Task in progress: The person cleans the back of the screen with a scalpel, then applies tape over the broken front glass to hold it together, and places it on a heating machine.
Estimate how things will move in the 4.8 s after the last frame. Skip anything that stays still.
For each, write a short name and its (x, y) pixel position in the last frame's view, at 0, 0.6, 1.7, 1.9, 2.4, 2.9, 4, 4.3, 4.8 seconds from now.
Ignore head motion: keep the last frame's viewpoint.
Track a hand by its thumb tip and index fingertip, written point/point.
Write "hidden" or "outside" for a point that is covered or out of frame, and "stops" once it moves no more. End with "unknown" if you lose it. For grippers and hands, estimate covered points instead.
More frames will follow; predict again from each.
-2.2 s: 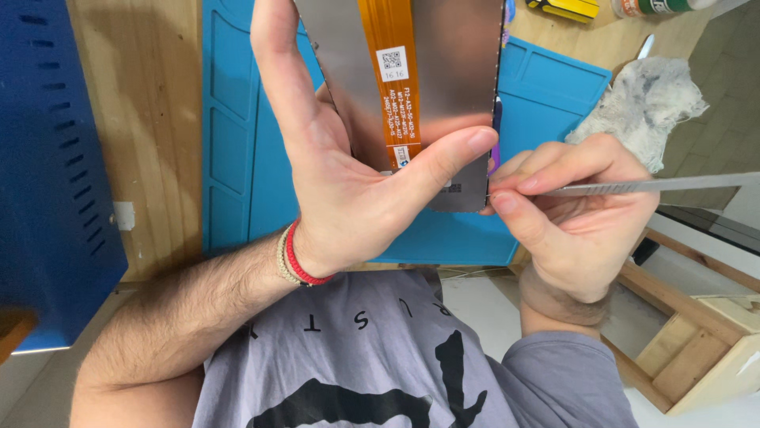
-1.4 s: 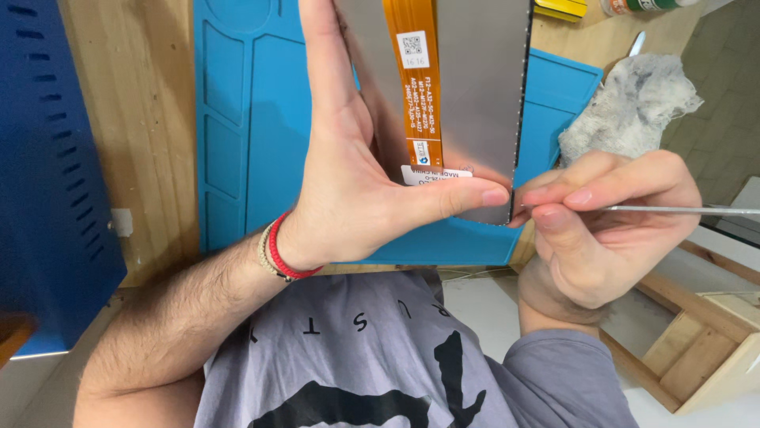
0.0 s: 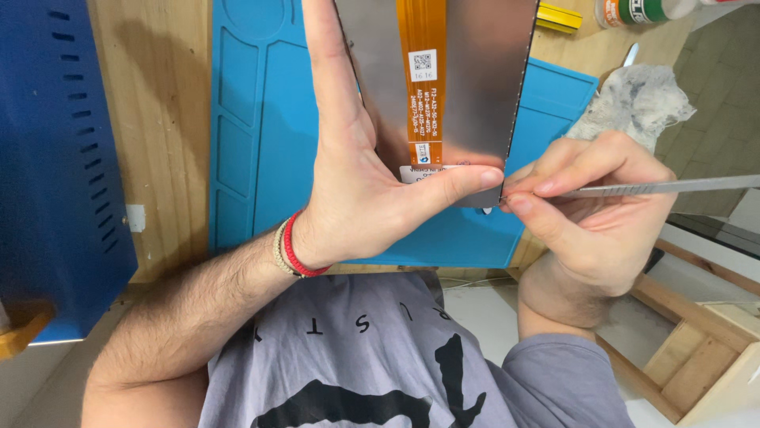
phone screen with orange flex cable: (437, 71) (439, 70) (407, 56) (431, 59) (477, 67) (486, 79) (488, 95) (479, 87) (494, 105)
metal scalpel: (647, 188) (661, 193) (643, 178) (656, 179) (656, 188) (667, 184) (655, 187) (648, 187) (666, 179)
left hand: (492, 167)/outside (491, 188)/outside (480, 153)/outside (498, 170)/outside (514, 202)/(357, 2) (505, 172)/outside (498, 164)/(405, 8) (495, 155)/outside (504, 173)/(416, 10)
right hand: (513, 197)/(550, 194) (539, 193)/(562, 190) (488, 185)/(512, 174) (539, 165)/(561, 163) (530, 179)/(556, 179) (548, 167)/(565, 173) (521, 173)/(544, 181) (507, 180)/(537, 185) (546, 159)/(575, 167)

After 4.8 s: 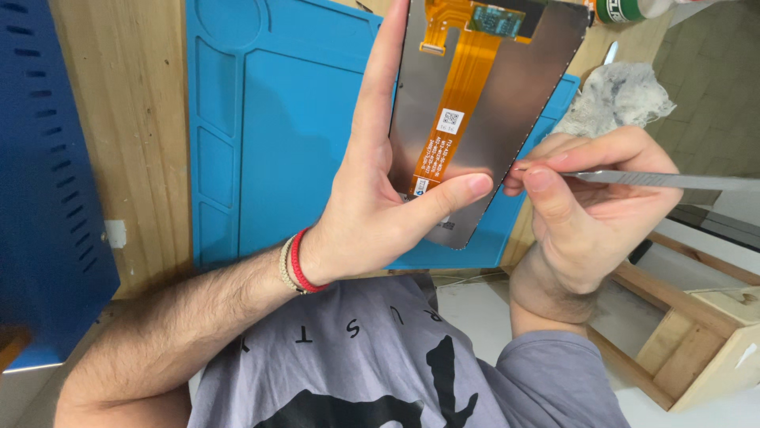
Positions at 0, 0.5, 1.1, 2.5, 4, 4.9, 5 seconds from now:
phone screen with orange flex cable: (475, 109) (480, 110) (462, 94) (441, 124) (448, 18) (448, 33) (453, 31)
metal scalpel: (647, 178) (642, 184) (627, 181) (625, 175) (647, 45) (647, 75) (645, 76)
left hand: (487, 178)/(394, 15) (487, 178)/(405, 28) (476, 162)/(365, 8) (477, 161)/(427, 80) (488, 47)/outside (490, 69)/(429, 1) (495, 64)/(435, 4)
right hand: (529, 161)/(558, 168) (516, 166)/(547, 176) (494, 176)/(524, 180) (497, 169)/(524, 170) (522, 70)/(536, 73) (534, 80)/(554, 90) (528, 81)/(548, 91)

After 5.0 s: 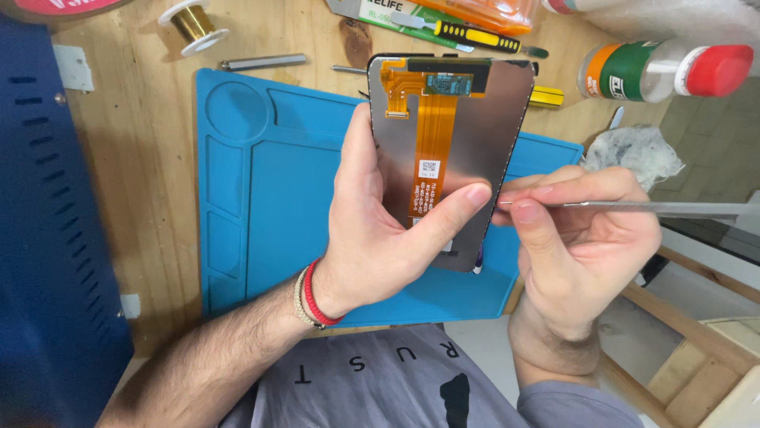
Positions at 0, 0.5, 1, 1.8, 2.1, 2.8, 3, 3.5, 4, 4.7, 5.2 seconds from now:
metal scalpel: (635, 207) (629, 209) (623, 201) (615, 202) (618, 206) (626, 208) (624, 210) (625, 210) (616, 212) (635, 217) (632, 216)
left hand: (485, 194)/(428, 128) (485, 195)/(427, 138) (486, 200)/(412, 164) (472, 184)/(410, 119) (474, 185)/(416, 125) (480, 197)/(423, 134) (485, 204)/(418, 149) (485, 201)/(418, 149) (479, 194)/(411, 143) (483, 196)/(422, 139) (484, 201)/(416, 139)
right hand: (520, 195)/(541, 201) (505, 193)/(528, 205) (499, 197)/(519, 209) (487, 210)/(509, 217) (493, 222)/(514, 223) (509, 201)/(528, 213) (503, 203)/(526, 214) (509, 204)/(533, 214) (495, 215)/(519, 220) (518, 211)/(529, 214) (506, 206)/(521, 211)

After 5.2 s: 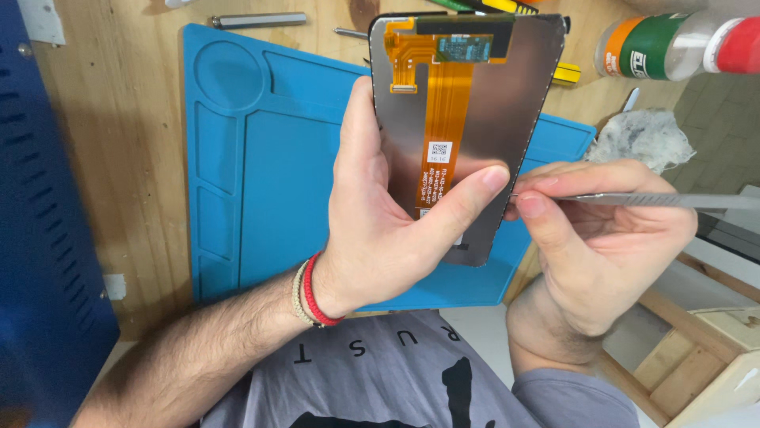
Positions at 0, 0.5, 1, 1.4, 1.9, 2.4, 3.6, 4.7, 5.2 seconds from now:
phone screen with orange flex cable: (456, 136) (461, 142) (451, 129) (441, 132) (438, 131) (452, 139) (425, 143) (480, 167) (489, 177)
metal scalpel: (659, 199) (643, 191) (637, 195) (638, 196) (655, 210) (654, 210) (637, 206) (680, 212) (688, 210)
left hand: (502, 179)/(429, 110) (499, 181)/(418, 139) (495, 171)/(415, 112) (488, 168)/(415, 108) (491, 179)/(409, 100) (498, 184)/(421, 112) (474, 178)/(383, 112) (517, 212)/(437, 157) (518, 219)/(448, 174)
right hand: (522, 186)/(536, 192) (515, 188)/(533, 194) (504, 195)/(521, 199) (504, 199)/(521, 202) (534, 205)/(547, 198) (521, 204)/(535, 202) (500, 203)/(514, 202) (560, 195)/(575, 199) (569, 194)/(587, 195)

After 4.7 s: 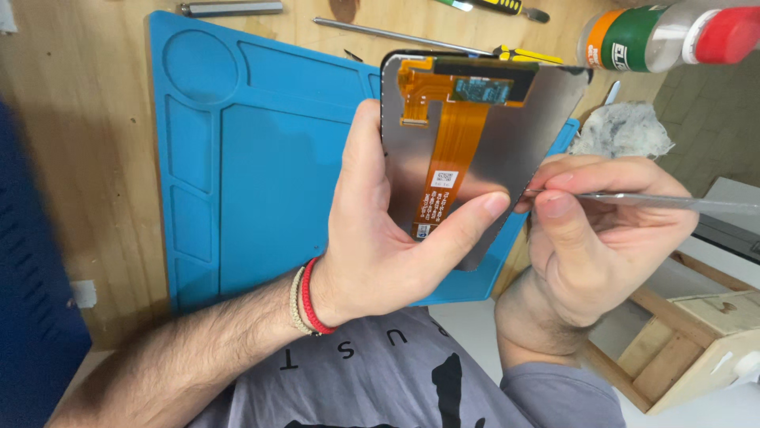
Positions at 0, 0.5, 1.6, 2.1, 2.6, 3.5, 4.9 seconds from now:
phone screen with orange flex cable: (465, 159) (475, 169) (443, 138) (463, 158) (475, 167) (478, 173) (429, 132)
metal scalpel: (665, 201) (673, 198) (642, 205) (654, 198) (663, 196) (667, 194) (618, 200)
left hand: (504, 204)/(422, 149) (505, 211)/(434, 167) (490, 184)/(413, 117) (500, 203)/(423, 142) (504, 208)/(433, 170) (503, 210)/(436, 173) (473, 173)/(377, 88)
right hand: (547, 186)/(561, 190) (556, 185)/(573, 186) (515, 192)/(538, 198) (542, 173)/(560, 179) (550, 168)/(572, 176) (547, 177)/(568, 187) (492, 199)/(510, 202)

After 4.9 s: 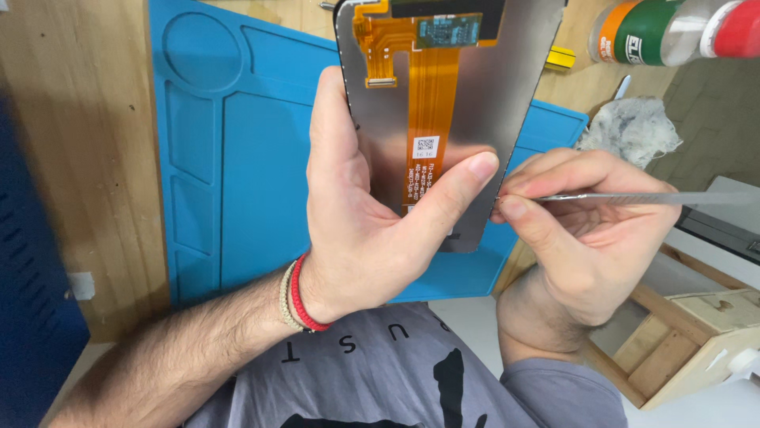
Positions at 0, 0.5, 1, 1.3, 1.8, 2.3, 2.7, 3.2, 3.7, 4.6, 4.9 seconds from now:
phone screen with orange flex cable: (442, 124) (439, 120) (423, 119) (362, 91) (464, 123) (454, 117) (467, 136) (456, 109) (457, 106) (455, 125) (459, 127)
metal scalpel: (635, 197) (633, 200) (631, 201) (628, 180) (673, 189) (701, 175) (668, 197) (749, 208) (685, 266) (751, 199) (691, 200)
left hand: (487, 167)/(389, 77) (490, 162)/(400, 109) (474, 157)/(376, 82) (422, 110)/(272, 8) (549, 230)/(432, 108) (451, 178)/(405, 63) (515, 189)/(422, 93) (489, 152)/(423, 80) (475, 152)/(430, 86) (510, 178)/(446, 68) (517, 189)/(434, 83)
right hand: (503, 195)/(521, 198) (501, 201)/(519, 198) (495, 208)/(512, 201) (482, 174)/(498, 175) (550, 182)/(539, 171) (601, 170)/(579, 164) (532, 174)/(534, 173) (645, 185)/(618, 173) (546, 217)/(535, 205) (625, 190)/(620, 175) (538, 208)/(546, 200)

